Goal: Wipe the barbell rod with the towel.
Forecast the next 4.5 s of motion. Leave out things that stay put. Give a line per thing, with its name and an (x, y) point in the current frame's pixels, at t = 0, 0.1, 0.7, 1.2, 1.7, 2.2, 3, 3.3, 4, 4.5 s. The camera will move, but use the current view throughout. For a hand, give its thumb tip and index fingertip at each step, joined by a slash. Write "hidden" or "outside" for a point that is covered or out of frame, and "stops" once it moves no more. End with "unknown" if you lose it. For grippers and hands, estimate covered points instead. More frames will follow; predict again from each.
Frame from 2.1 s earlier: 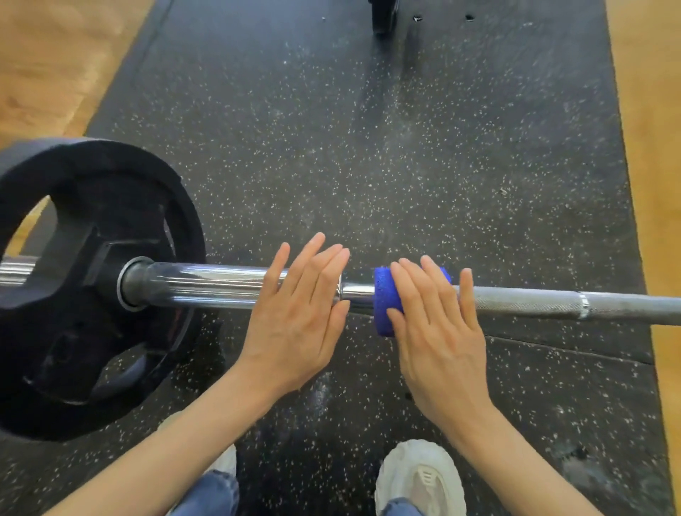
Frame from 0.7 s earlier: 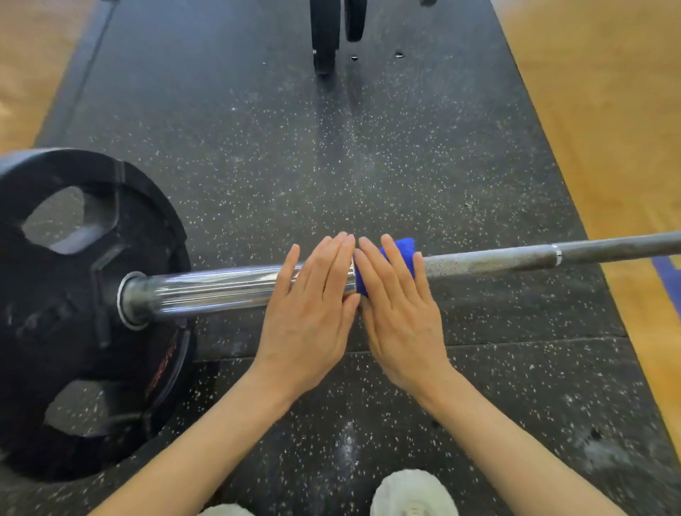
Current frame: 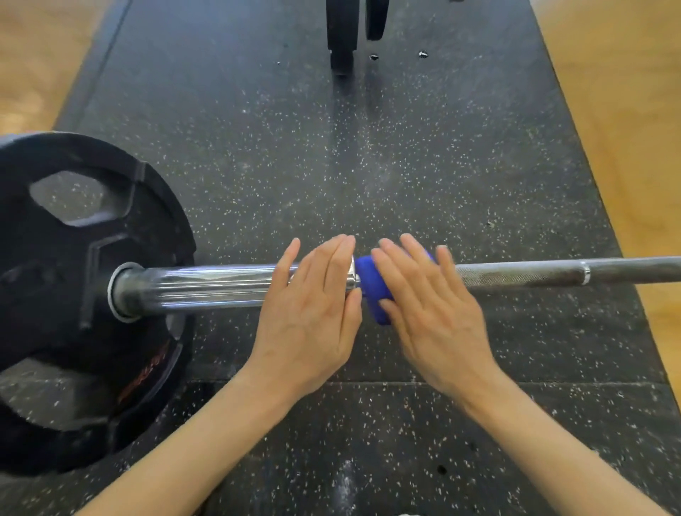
blue towel: (388, 285) (414, 276) (405, 240) (385, 220) (401, 206) (384, 181) (392, 158) (390, 156) (377, 185) (375, 234)
steel barbell with black weight plate: (343, 281) (346, 274) (342, 235) (343, 222) (343, 199) (344, 180) (342, 150) (343, 147) (346, 180) (343, 232)
left hand: (347, 286)/(343, 242) (348, 273)/(345, 235) (339, 213)/(334, 179) (339, 203)/(336, 193) (333, 171)/(339, 173) (338, 161)/(339, 144) (331, 116)/(341, 132) (330, 108)/(340, 130) (332, 163)/(343, 153) (330, 210)/(337, 202)
right hand: (393, 287)/(389, 246) (417, 275)/(418, 234) (412, 245)/(410, 202) (375, 230)/(372, 193) (408, 202)/(408, 170) (382, 189)/(376, 155) (397, 158)/(398, 122) (398, 166)/(396, 119) (368, 166)/(379, 170) (366, 228)/(368, 230)

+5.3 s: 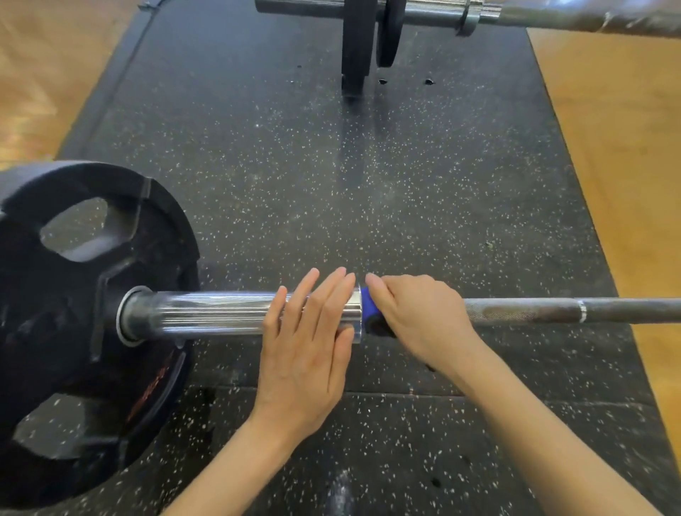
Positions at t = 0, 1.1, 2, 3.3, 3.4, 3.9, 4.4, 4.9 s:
blue towel: (383, 311) (337, 318) (336, 335) (337, 431) (336, 428) (336, 493) (332, 490) (335, 485)
steel barbell with black weight plate: (349, 313) (349, 328) (348, 332) (349, 437) (351, 441) (347, 508) (350, 513) (341, 505)
left hand: (344, 321)/(347, 277) (283, 313)/(285, 276) (286, 306)/(289, 276) (271, 408)/(269, 367) (269, 416)/(269, 371) (268, 491)/(263, 420) (266, 497)/(269, 425) (289, 511)/(284, 435)
right hand: (367, 282)/(379, 295) (337, 303)/(338, 271) (327, 350)/(339, 302) (325, 439)/(326, 387) (326, 437)/(326, 397) (330, 503)/(330, 488) (319, 496)/(323, 475) (328, 492)/(321, 459)

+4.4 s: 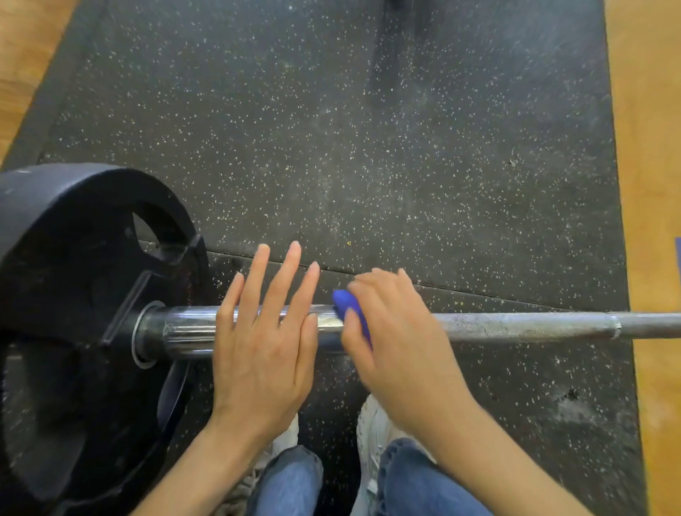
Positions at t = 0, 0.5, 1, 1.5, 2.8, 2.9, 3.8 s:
blue towel: (358, 315) (359, 314) (369, 284) (366, 226) (371, 131) (380, 135) (379, 89)
steel barbell with black weight plate: (372, 330) (365, 324) (372, 289) (376, 232) (383, 148) (385, 139) (389, 87)
left hand: (304, 309)/(306, 263) (321, 324)/(319, 272) (323, 272)/(319, 238) (325, 197)/(322, 189) (328, 105)/(329, 107) (330, 96)/(330, 100) (342, 50)/(350, 48)
right hand: (350, 310)/(347, 311) (355, 313)/(346, 299) (360, 295)/(362, 253) (365, 230)/(361, 196) (367, 119)/(374, 102) (364, 151)/(370, 116) (377, 82)/(380, 54)

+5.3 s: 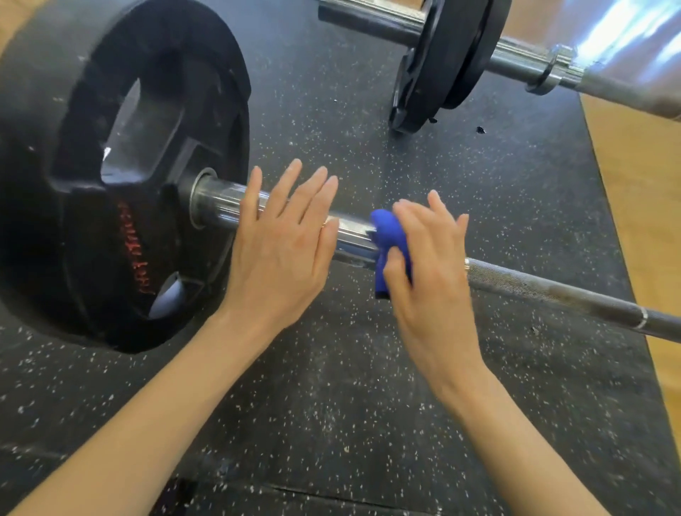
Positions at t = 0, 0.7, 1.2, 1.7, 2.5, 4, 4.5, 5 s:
blue towel: (396, 250) (367, 298) (304, 331) (336, 382) (291, 475) outside outside outside
steel barbell with black weight plate: (415, 257) (413, 309) (407, 367) (404, 409) (404, 508) outside outside outside
left hand: (327, 213)/(326, 182) (297, 282)/(310, 240) (250, 323)/(267, 288) (239, 364)/(252, 298) (218, 482)/(240, 412) outside outside outside
right hand: (402, 245)/(397, 209) (381, 295)/(382, 259) (301, 347)/(327, 306) (351, 364)/(356, 402) (287, 439)/(289, 453) outside outside outside

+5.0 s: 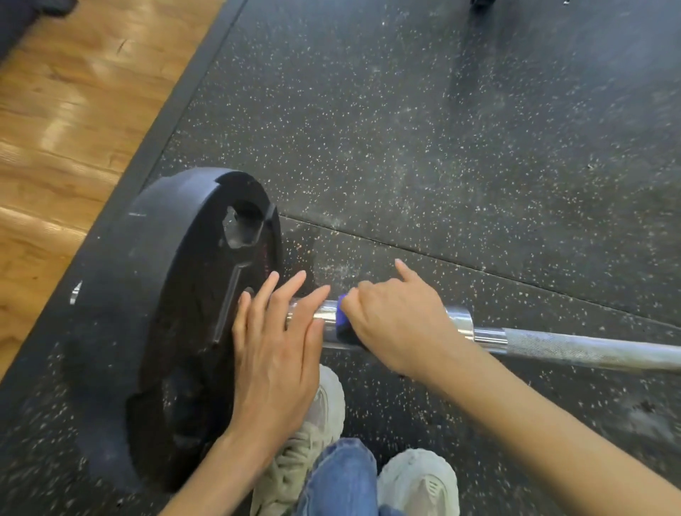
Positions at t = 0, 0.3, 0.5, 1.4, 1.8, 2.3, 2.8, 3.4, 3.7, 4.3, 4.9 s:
blue towel: (356, 317) (362, 338) (371, 346) (378, 297) (388, 254) (398, 224) (392, 200) (413, 169) (421, 138) (385, 113) (370, 119)
steel barbell with black weight plate: (447, 334) (444, 362) (447, 361) (446, 294) (461, 268) (477, 218) (437, 170) (427, 101) (432, 80) (418, 55) (404, 59)
left hand: (309, 312)/(323, 288) (307, 339)/(321, 307) (309, 343)/(321, 309) (317, 276)/(326, 261) (326, 230)/(331, 226) (340, 205)/(347, 177) (345, 201)/(348, 165) (357, 139)/(364, 123) (363, 115)/(366, 110) (348, 128)/(355, 86) (276, 69)/(287, 6)
right hand: (361, 305)/(361, 310) (354, 316)/(360, 323) (374, 339)/(373, 337) (353, 318)/(361, 282) (361, 246)/(391, 224) (370, 241)/(380, 198) (373, 190)/(383, 165) (390, 188)/(404, 155) (395, 140)/(413, 112) (360, 115)/(375, 94) (345, 124)/(361, 96)

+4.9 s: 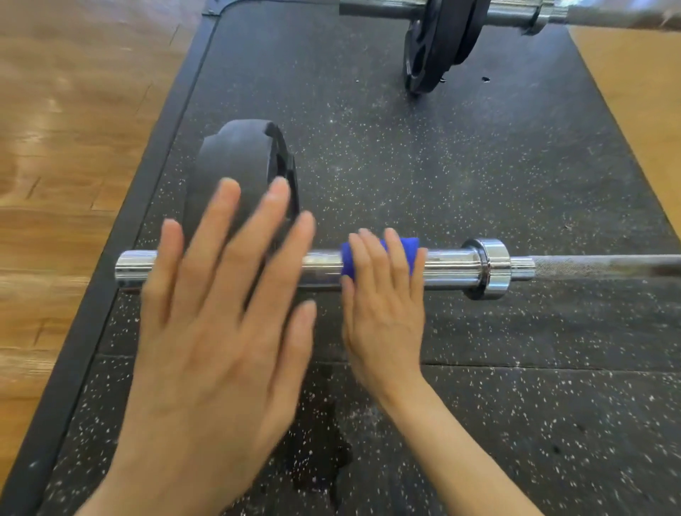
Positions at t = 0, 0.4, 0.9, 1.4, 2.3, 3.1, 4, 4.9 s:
blue towel: (379, 260) (346, 255) (346, 258) (346, 293) (341, 333) (343, 364) (342, 381) (371, 422)
steel barbell with black weight plate: (479, 268) (470, 264) (463, 272) (473, 307) (517, 379) (511, 410) (542, 493) (524, 498)
left hand: (299, 293)/(296, 209) (269, 268)/(264, 175) (270, 273)/(267, 183) (264, 295)/(256, 198) (263, 299)/(238, 195) (249, 386)/(251, 262) (241, 466)/(241, 333) (252, 515)/(243, 375)
right hand: (352, 271)/(360, 234) (329, 269)/(333, 231) (327, 254)/(328, 242) (315, 320)/(315, 275) (320, 356)/(320, 310) (314, 394)/(318, 342) (315, 383)/(317, 376) (352, 408)/(351, 386)

